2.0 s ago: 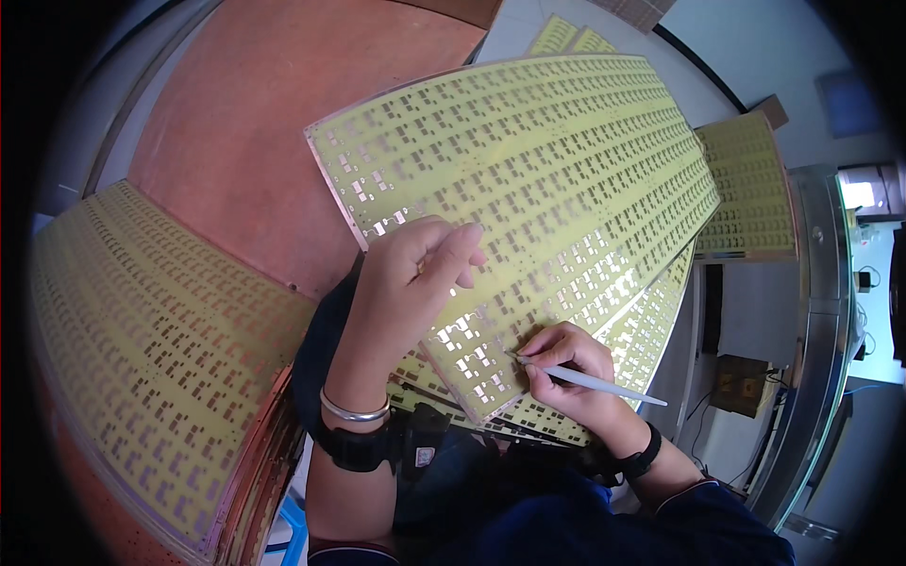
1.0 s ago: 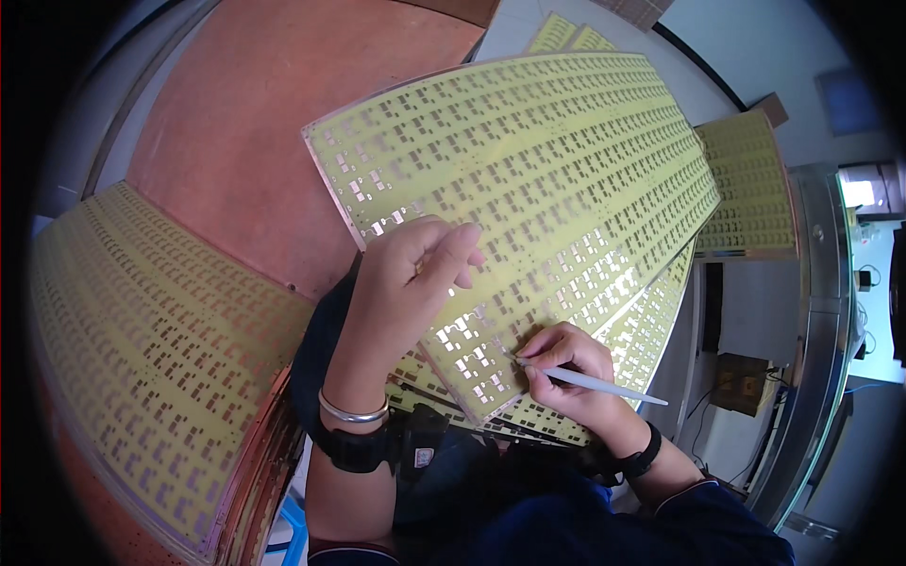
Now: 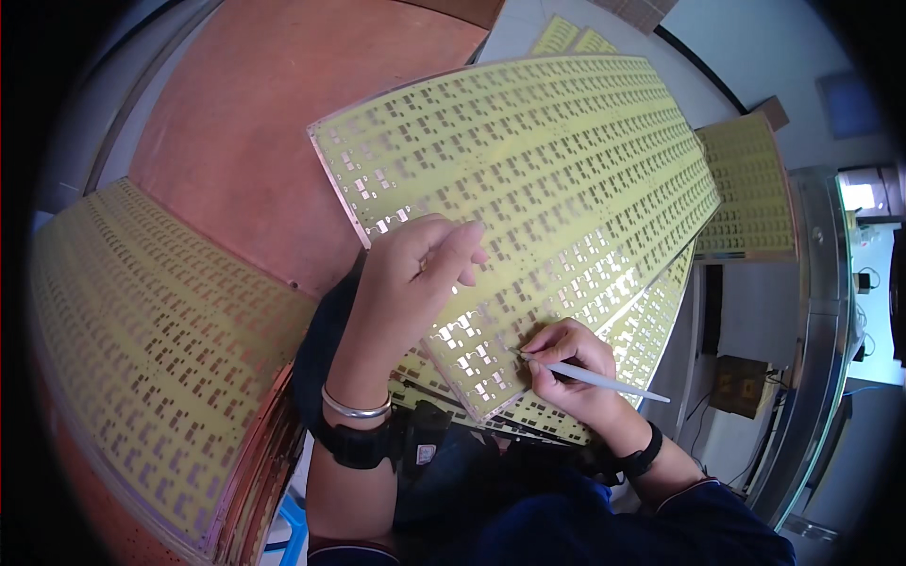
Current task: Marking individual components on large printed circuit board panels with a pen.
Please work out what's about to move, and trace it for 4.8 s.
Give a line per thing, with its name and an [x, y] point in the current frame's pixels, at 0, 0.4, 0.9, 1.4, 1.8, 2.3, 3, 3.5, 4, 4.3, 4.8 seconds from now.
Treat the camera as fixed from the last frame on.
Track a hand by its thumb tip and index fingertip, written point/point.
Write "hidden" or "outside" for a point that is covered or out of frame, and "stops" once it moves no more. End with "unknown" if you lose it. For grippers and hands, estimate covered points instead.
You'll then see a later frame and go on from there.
white pen-like tool: [592, 376] [613, 353] [598, 351] stops
right hand: [529, 366]/[540, 365] [554, 354]/[562, 345] [540, 356]/[546, 349] [537, 356]/[545, 353] [537, 357]/[547, 353] [539, 359]/[546, 357] stops

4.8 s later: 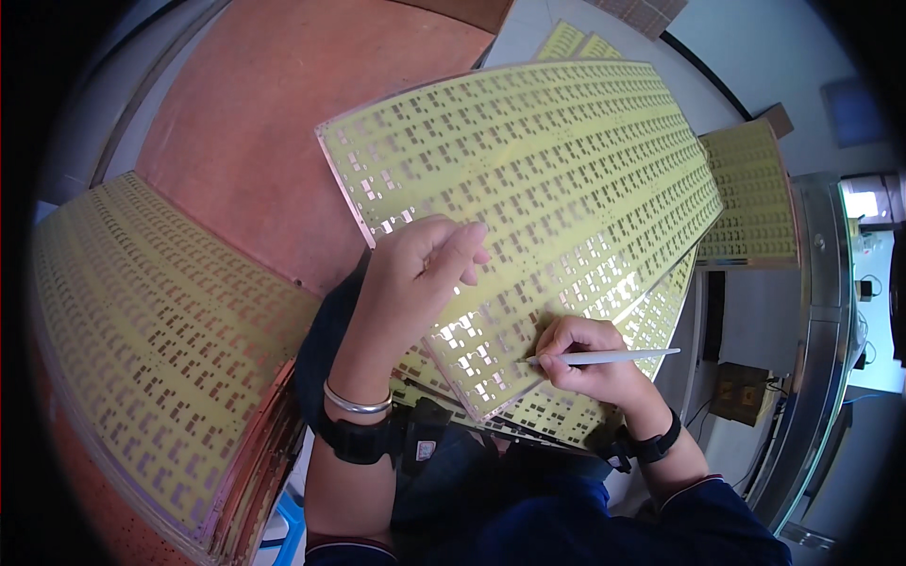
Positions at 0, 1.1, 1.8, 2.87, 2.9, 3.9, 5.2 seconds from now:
white pen-like tool: [599, 355] [579, 460] [587, 360] [588, 376] [589, 374] [585, 377] [581, 376]
left hand: [473, 231]/[474, 260] [468, 225]/[475, 259] [490, 254]/[489, 272] stops
right hand: [539, 362]/[552, 362] [523, 458]/[484, 442] [537, 359]/[540, 348] [536, 375]/[529, 365] [537, 373]/[529, 362] [531, 367]/[542, 366] [530, 367]/[539, 366]

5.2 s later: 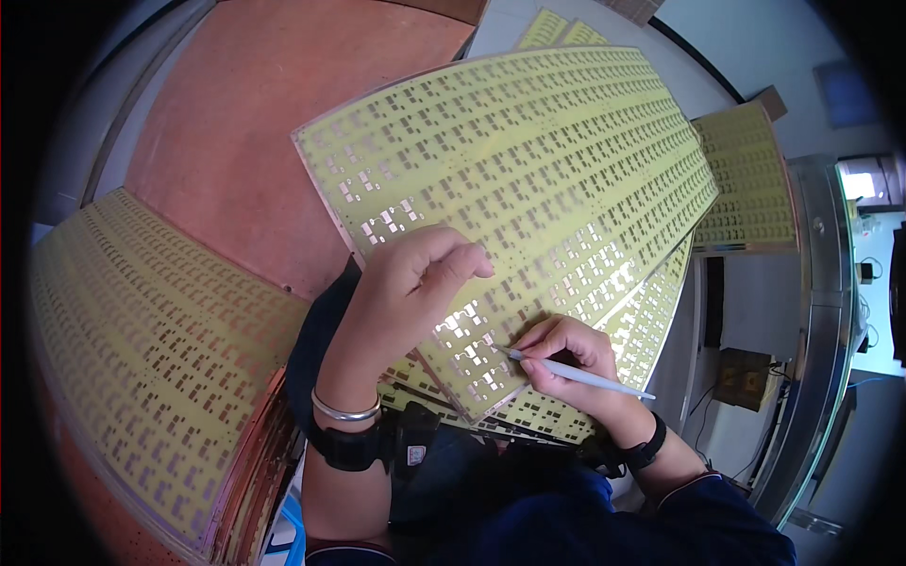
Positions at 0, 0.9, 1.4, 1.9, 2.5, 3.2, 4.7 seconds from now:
white pen-like tool: [575, 374] [586, 389] stops
right hand: [521, 366]/[531, 364] [534, 381]/[544, 377] stops

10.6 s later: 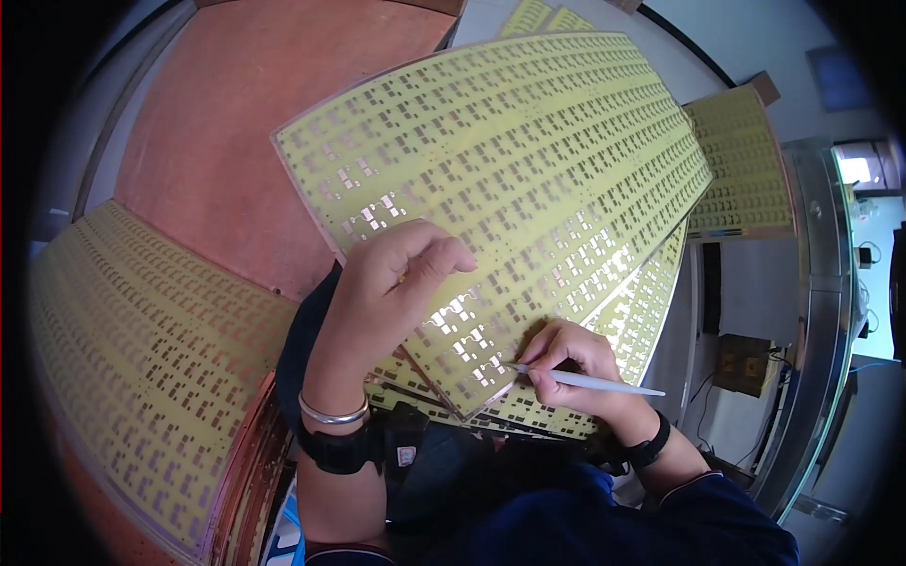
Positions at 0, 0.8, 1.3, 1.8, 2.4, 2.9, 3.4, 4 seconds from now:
white pen-like tool: [586, 381] [585, 381] [584, 383] [585, 382] [584, 383] [587, 381] [600, 362] [811, 327]
large yellow-green circuit board panel: [511, 184] [511, 184] [511, 184] [511, 184] [511, 184] [511, 184] [511, 184] [535, 176]
left hand: [455, 244]/[457, 262] [454, 245]/[457, 263] [455, 244]/[458, 262] [454, 245]/[457, 264] [453, 245]/[457, 263] [454, 246]/[456, 264] [423, 225]/[440, 245] [290, 210]/[301, 203]
right hand: [524, 377]/[542, 374] [523, 376]/[542, 373] [526, 378]/[540, 377] [525, 377]/[541, 377] [525, 378]/[541, 376] [527, 376]/[542, 375] [547, 364]/[556, 363] [792, 305]/[790, 297]

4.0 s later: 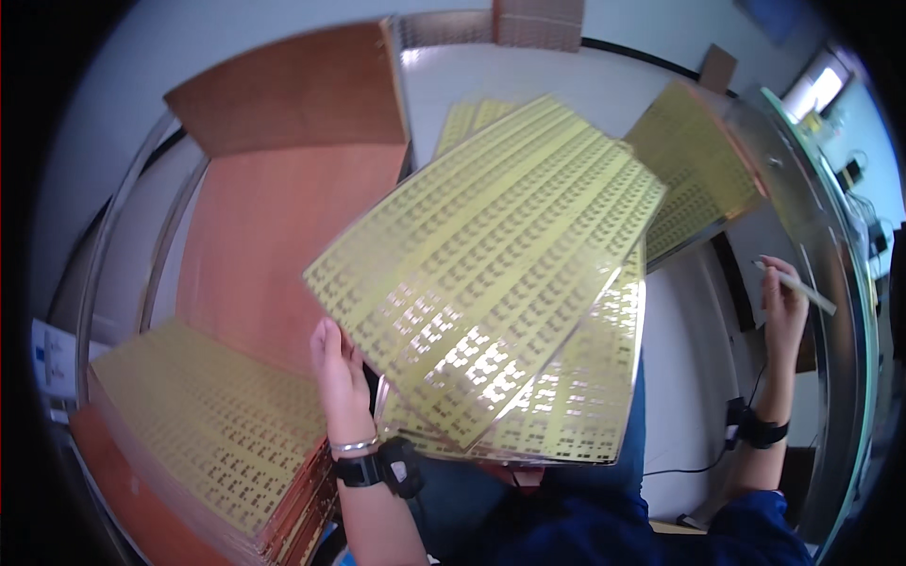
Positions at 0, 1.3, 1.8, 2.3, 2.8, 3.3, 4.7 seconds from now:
white pen-like tool: [796, 284] hidden hidden [882, 316] [882, 316] [882, 316] hidden
large yellow-green circuit board panel: [495, 258] [504, 224] [605, 282] [658, 306] [644, 317] [655, 320] [617, 374]
left hand: [324, 322]/[332, 316] [345, 346]/[341, 322] [327, 414]/[321, 382] [334, 408]/[342, 378] [327, 397]/[335, 373] [313, 354]/[322, 319] [309, 435]/[361, 381]
right hand: [770, 273]/[766, 266] [854, 335]/[866, 317] [772, 339]/[752, 309] [762, 394]/[757, 366] [753, 408]/[751, 374] [767, 406]/[762, 376] [759, 343]/[753, 321]

